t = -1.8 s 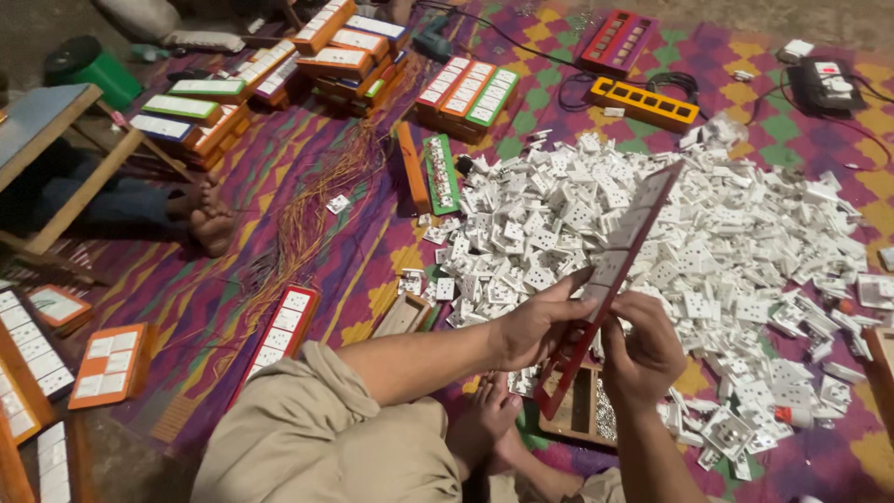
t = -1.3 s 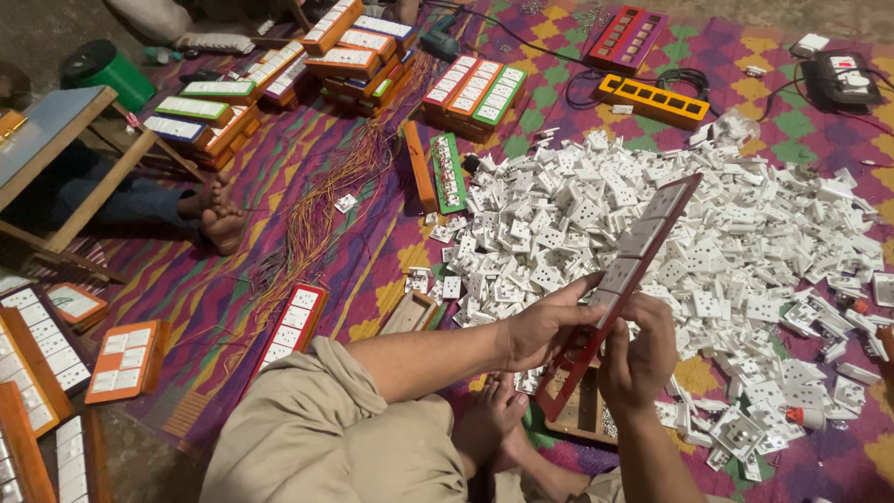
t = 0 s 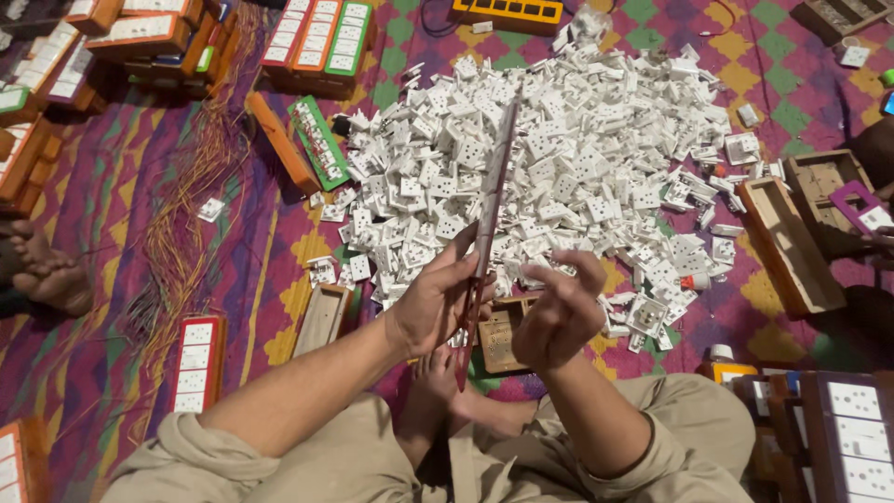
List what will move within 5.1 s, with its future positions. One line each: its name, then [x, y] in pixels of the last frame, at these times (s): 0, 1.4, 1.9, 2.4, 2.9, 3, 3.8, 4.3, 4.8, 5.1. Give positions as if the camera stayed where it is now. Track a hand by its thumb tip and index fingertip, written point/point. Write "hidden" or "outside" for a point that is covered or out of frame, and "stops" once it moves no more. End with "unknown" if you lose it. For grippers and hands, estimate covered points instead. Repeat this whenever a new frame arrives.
red switchboard faceplate: [489, 238] [503, 248] [437, 249] [481, 259] [490, 257] [492, 257] [493, 257] [493, 257] [495, 253] [482, 244]
left hand: [471, 257]/[479, 228] [501, 282]/[459, 197] [434, 222]/[448, 235] [481, 233]/[480, 241] [493, 229]/[484, 235] [495, 230]/[477, 237] [496, 229]/[500, 245] [495, 233]/[494, 242] [496, 230]/[501, 245] [471, 219]/[481, 247]
right hand: [561, 298]/[564, 280] [595, 207]/[580, 199] [545, 274]/[548, 273] [537, 332]/[531, 329] [541, 322]/[535, 301] [539, 319]/[530, 301] [538, 317]/[534, 318] [531, 316]/[529, 313] [534, 287]/[533, 284] [528, 255]/[527, 248]

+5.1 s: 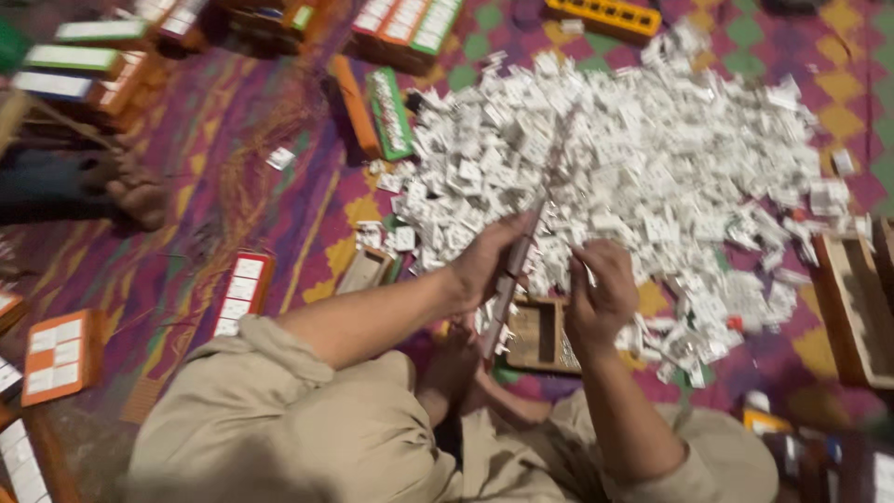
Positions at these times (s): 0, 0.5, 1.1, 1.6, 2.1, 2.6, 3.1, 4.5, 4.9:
red switchboard faceplate: [529, 238] [530, 248] [537, 254] [541, 257] [542, 260] [535, 267] [534, 269] [410, 285] [402, 314]
left hand: [525, 211]/[528, 241] [522, 226]/[540, 239] [532, 236]/[542, 243] [533, 242]/[547, 245] [535, 246]/[547, 252] [534, 248]/[538, 265] [531, 249]/[542, 260] [421, 324]/[439, 257] [410, 355]/[433, 291]
right hand: [575, 257]/[576, 250] [541, 242]/[548, 228] [546, 254]/[553, 246] [546, 259]/[556, 257] [557, 258]/[564, 258] [594, 303]/[596, 284] [576, 277]/[580, 247] [576, 308]/[584, 295] [620, 278]/[624, 274]

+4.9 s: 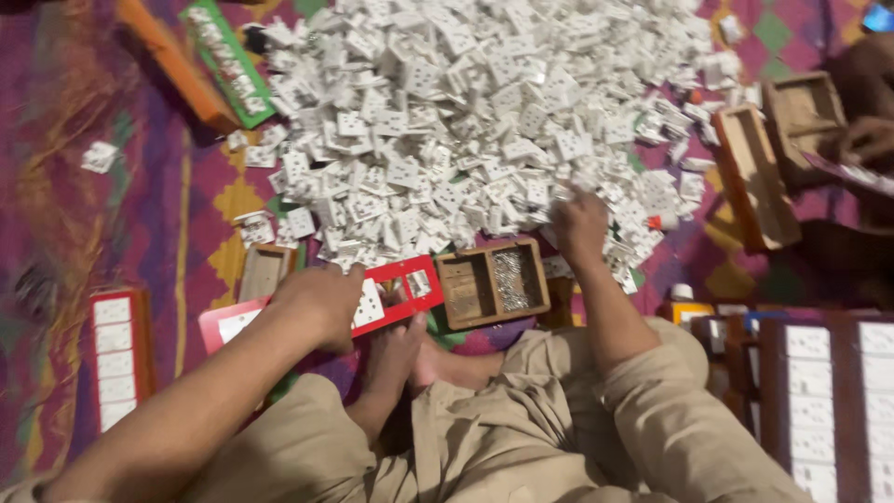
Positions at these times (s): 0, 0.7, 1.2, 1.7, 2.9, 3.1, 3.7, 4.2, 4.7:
red switchboard faceplate: [324, 310] [329, 310] [334, 306] [373, 274] [376, 258] [373, 239] [385, 236] [403, 239] [387, 231]
white rocker switch: hidden hidden hidden hidden [516, 221] [457, 228] [469, 213] [441, 220] [420, 213]
left hand: [345, 353]/[352, 273] [343, 355]/[356, 277] [344, 348]/[357, 276] [374, 321]/[382, 249] [393, 301]/[386, 227] [389, 283]/[375, 200] [392, 283]/[389, 190] [408, 286]/[404, 193] [396, 281]/[377, 203]
right hand: [543, 201]/[546, 196] [474, 239]/[487, 198] [514, 203]/[521, 200] [519, 220]/[527, 209] [507, 209]/[522, 203] [455, 242]/[476, 247] [466, 230]/[480, 229] [451, 248]/[450, 228] [512, 221]/[514, 208]

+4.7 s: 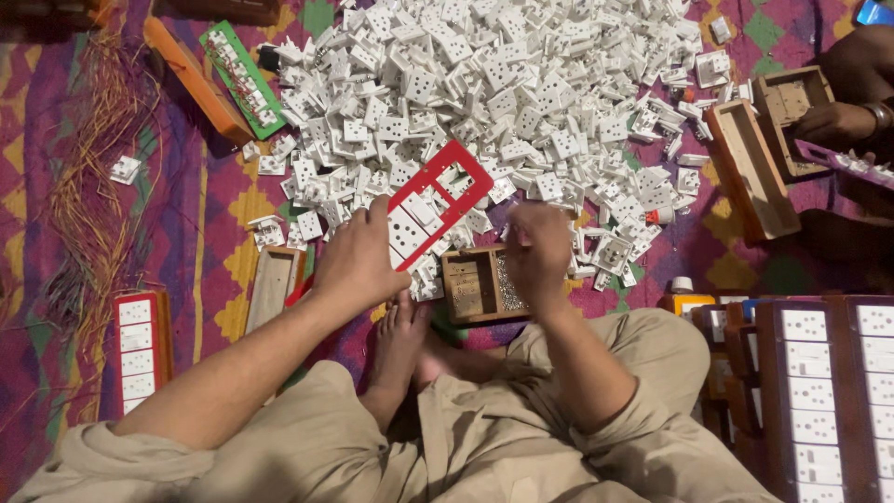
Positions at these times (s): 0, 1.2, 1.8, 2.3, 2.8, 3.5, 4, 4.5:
red switchboard faceplate: [391, 231] [397, 225] [384, 233] [384, 241] [396, 254] [401, 255] [386, 170] [303, 116]
white rocker switch: [422, 212] [435, 205] [419, 211] [428, 223] [446, 241] [450, 245] [442, 199] [360, 169]
white rocker switch: hidden [484, 287] [468, 294] [477, 250] [479, 244] [469, 240] [461, 208] [384, 187]
left hand: [400, 278]/[381, 203] [406, 268]/[391, 187] [399, 272]/[374, 195] [397, 287]/[386, 202] [401, 290]/[416, 210] [397, 292]/[421, 209] [304, 167]/[330, 120] [220, 84]/[333, 91]
right hand: [510, 218]/[511, 204] [533, 215]/[535, 207] [473, 298]/[474, 291] [485, 261]/[484, 227] [487, 248]/[480, 224] [484, 270]/[476, 201] [456, 239]/[483, 183] [499, 233]/[503, 219]

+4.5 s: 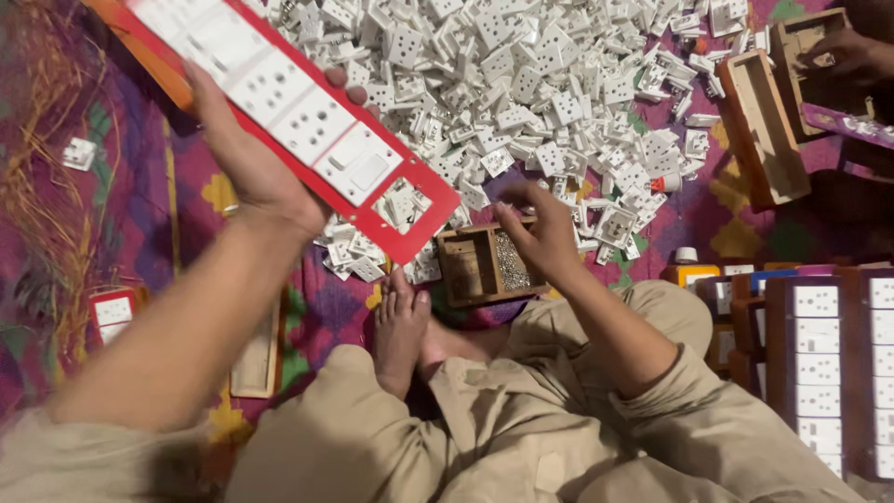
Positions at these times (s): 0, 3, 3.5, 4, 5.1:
red switchboard faceplate: [272, 95] [159, 175] [166, 162] [134, 161] [159, 194]
white rocker switch: [344, 154] [202, 196] [201, 189] [214, 197] [243, 236]
white rocker switch: [372, 172] [230, 210] [229, 205] [243, 211] [270, 251]
left hand: [168, 61]/[304, 62] [396, 286]/[382, 273] [390, 283]/[384, 276] [395, 289]/[394, 280] [384, 292]/[384, 282]
right hand: [497, 210]/[500, 194] outside unknown

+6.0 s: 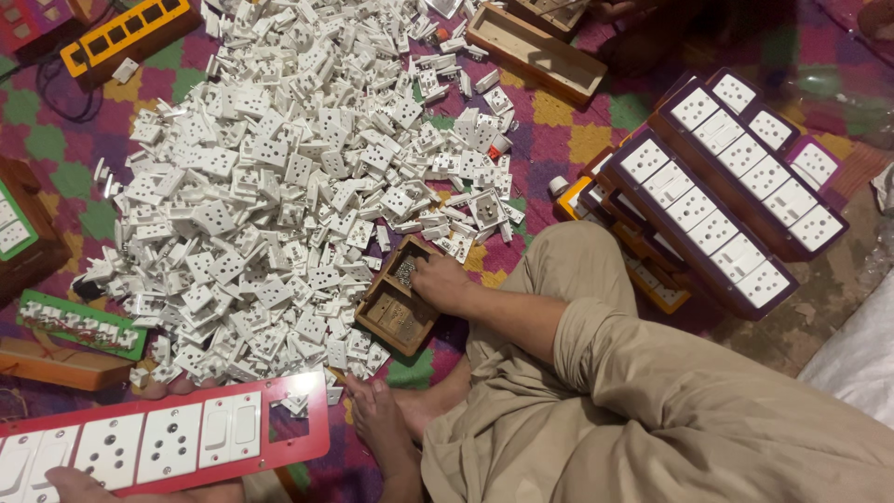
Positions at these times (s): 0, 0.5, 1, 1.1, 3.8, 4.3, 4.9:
red switchboard faceplate: [123, 447] [125, 448] [126, 457] [126, 456] [133, 445] [152, 443] [159, 440]
white rocker switch: [215, 430] [217, 431] [222, 434] [222, 434] [224, 441] [246, 438] [266, 433]
white rocker switch: [246, 425] [249, 426] [253, 429] [253, 429] [253, 440] [273, 438] [295, 432]
handful of small metal screws: hidden hidden hidden hidden hidden [452, 183] [413, 311]
left hand: [383, 383]/[372, 377] [387, 382]/[370, 376] [57, 495]/[110, 421] [61, 486]/[113, 412] [67, 463]/[135, 391] [86, 466]/[149, 399] [96, 461]/[171, 392]
right hand: [418, 285]/[421, 278] [420, 285]/[420, 277] [506, 120]/[469, 124] [556, 63]/[516, 61] unknown

